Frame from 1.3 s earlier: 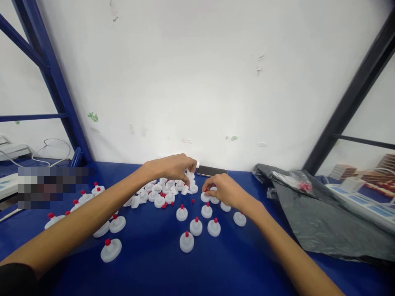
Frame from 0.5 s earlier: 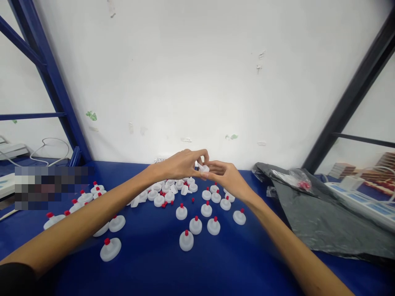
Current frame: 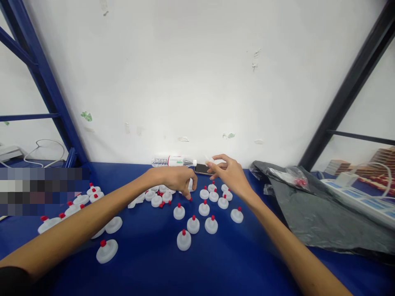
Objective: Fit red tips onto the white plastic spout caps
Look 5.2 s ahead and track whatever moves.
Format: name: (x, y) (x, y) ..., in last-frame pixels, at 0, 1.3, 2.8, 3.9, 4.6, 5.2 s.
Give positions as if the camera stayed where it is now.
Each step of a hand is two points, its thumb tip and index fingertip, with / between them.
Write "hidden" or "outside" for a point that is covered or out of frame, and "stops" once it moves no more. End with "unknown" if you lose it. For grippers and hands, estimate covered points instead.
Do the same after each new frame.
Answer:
white plastic spout cap: (211, 163) (203, 167) (201, 183) (198, 191) stops
white plastic spout cap: hidden hidden hidden (190, 182) (187, 201) (197, 204)
small red tip: (190, 199) (196, 160) (200, 176) (199, 184) stops
left hand: (191, 198)/(193, 190) (199, 164)/(199, 165) (200, 180)/(202, 181) (191, 186)/(190, 183) (201, 160)/(198, 165) (172, 196)/(178, 198)
right hand: (207, 163)/(210, 161) (202, 171)/(208, 169) (211, 164)/(209, 165) (208, 167)/(205, 168) (197, 168)/(192, 165) (190, 210)/(193, 210)

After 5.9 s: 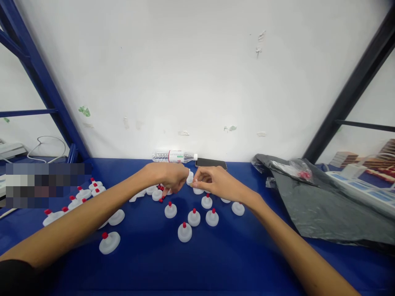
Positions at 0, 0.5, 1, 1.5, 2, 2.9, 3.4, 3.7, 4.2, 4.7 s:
white plastic spout cap: (198, 189) (198, 185) (195, 179) (192, 181) (187, 193) hidden hidden (189, 191) stops
small red tip: (162, 200) (157, 207) (157, 207) (157, 207) (157, 207) (170, 225) (166, 223) (163, 225) hidden hidden
left hand: (171, 191)/(174, 194) (192, 177)/(196, 181) (196, 177)/(199, 179) (185, 177)/(188, 184) (183, 188)/(186, 193) (163, 218)/(172, 222) (167, 220)/(169, 224) (174, 232)/(180, 225) (164, 220)/(171, 224) (172, 218)/(174, 222)
right hand: (191, 185)/(195, 187) (191, 183)/(198, 178) (191, 178)/(199, 174) (191, 187)/(189, 172) (199, 177)/(189, 167) (201, 170)/(194, 167) (201, 171)/(193, 167) (200, 172)/(192, 169) (201, 171)/(193, 170) (200, 176)/(190, 174)

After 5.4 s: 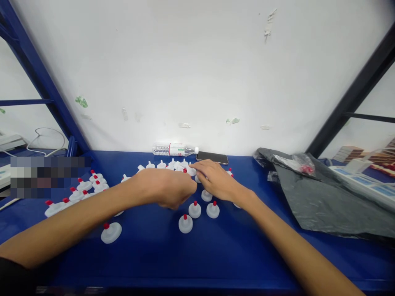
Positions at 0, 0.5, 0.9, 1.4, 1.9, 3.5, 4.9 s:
white plastic spout cap: hidden hidden hidden hidden (198, 158) (193, 192) (193, 192)
left hand: (171, 203)/(176, 210) (187, 155)/(188, 154) (183, 160)/(184, 160) (187, 174)/(185, 176) (197, 154)/(195, 156) unknown
right hand: (198, 171)/(188, 167) (198, 161)/(194, 157) (201, 164)/(192, 163) (201, 165)/(193, 167) (199, 162)/(196, 155) (208, 159)/(198, 160) (195, 168)/(194, 160)

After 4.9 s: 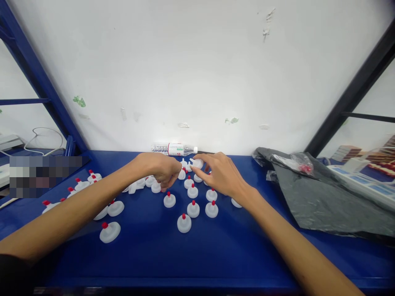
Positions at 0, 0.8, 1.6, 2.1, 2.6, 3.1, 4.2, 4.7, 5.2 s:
white plastic spout cap: (197, 164) (197, 165) (200, 163) (200, 161) (206, 178) (200, 190) stops
small red tip: hidden hidden (194, 159) (195, 157) (198, 171) (201, 184) stops
left hand: (162, 185)/(168, 188) (168, 173)/(175, 177) (194, 159)/(196, 162) (194, 156)/(198, 160) (199, 170)/(203, 175) (202, 186)/(208, 185) (199, 155)/(195, 163) unknown
right hand: (194, 168)/(193, 160) (193, 170)/(195, 163) (194, 167)/(195, 160) (193, 164)/(194, 157) (222, 152)/(207, 152) (218, 156)/(204, 156) (197, 163)/(196, 149) (202, 161)/(197, 152) (202, 162)/(196, 154)

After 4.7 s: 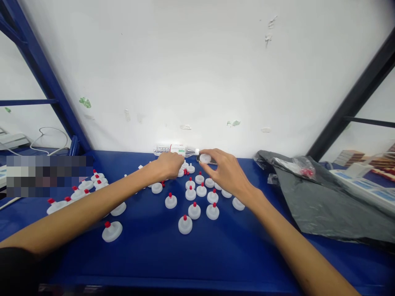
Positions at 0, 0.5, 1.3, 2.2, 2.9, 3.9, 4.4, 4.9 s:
white plastic spout cap: (205, 158) (205, 160) (205, 158) (210, 148) (209, 153) (215, 149) (231, 156) (228, 161)
small red tip: hidden hidden (194, 152) (205, 144) (204, 147) (215, 141) (222, 150) (227, 157)
right hand: (203, 163)/(199, 154) (203, 164)/(198, 156) (200, 163)/(202, 155) (205, 151)/(212, 144) (200, 158)/(202, 141) (207, 154)/(212, 139) (224, 151)/(230, 147) (223, 161)/(226, 156)

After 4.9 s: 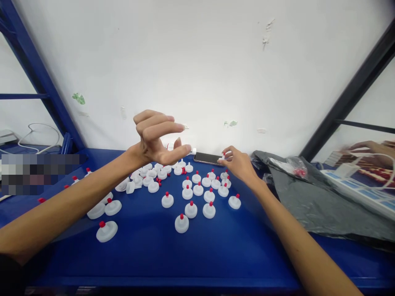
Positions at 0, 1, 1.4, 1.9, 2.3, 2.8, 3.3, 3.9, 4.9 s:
white plastic spout cap: (225, 160) (215, 172) (215, 172) hidden hidden hidden hidden hidden hidden
white plastic spout cap: (189, 168) (189, 168) (188, 170) (208, 159) (205, 162) (202, 157) (194, 163) (189, 166) (164, 229)
small red tip: hidden hidden hidden hidden hidden (185, 150) (180, 159) (183, 162) (163, 219)
left hand: (181, 128)/(173, 128) (187, 164)/(194, 166) (189, 166)/(192, 173) (185, 168)/(187, 168) (179, 175)/(183, 179) (181, 152)/(186, 153) (176, 162)/(182, 158) (179, 166)/(188, 165) (159, 229)/(168, 231)
right hand: (219, 161)/(222, 156) (215, 157)/(214, 166) (210, 157)/(209, 162) (203, 162)/(204, 157) (200, 166)/(200, 160) (199, 161)/(197, 152) (189, 170)/(191, 159) (186, 174)/(187, 162) (199, 161)/(191, 156)

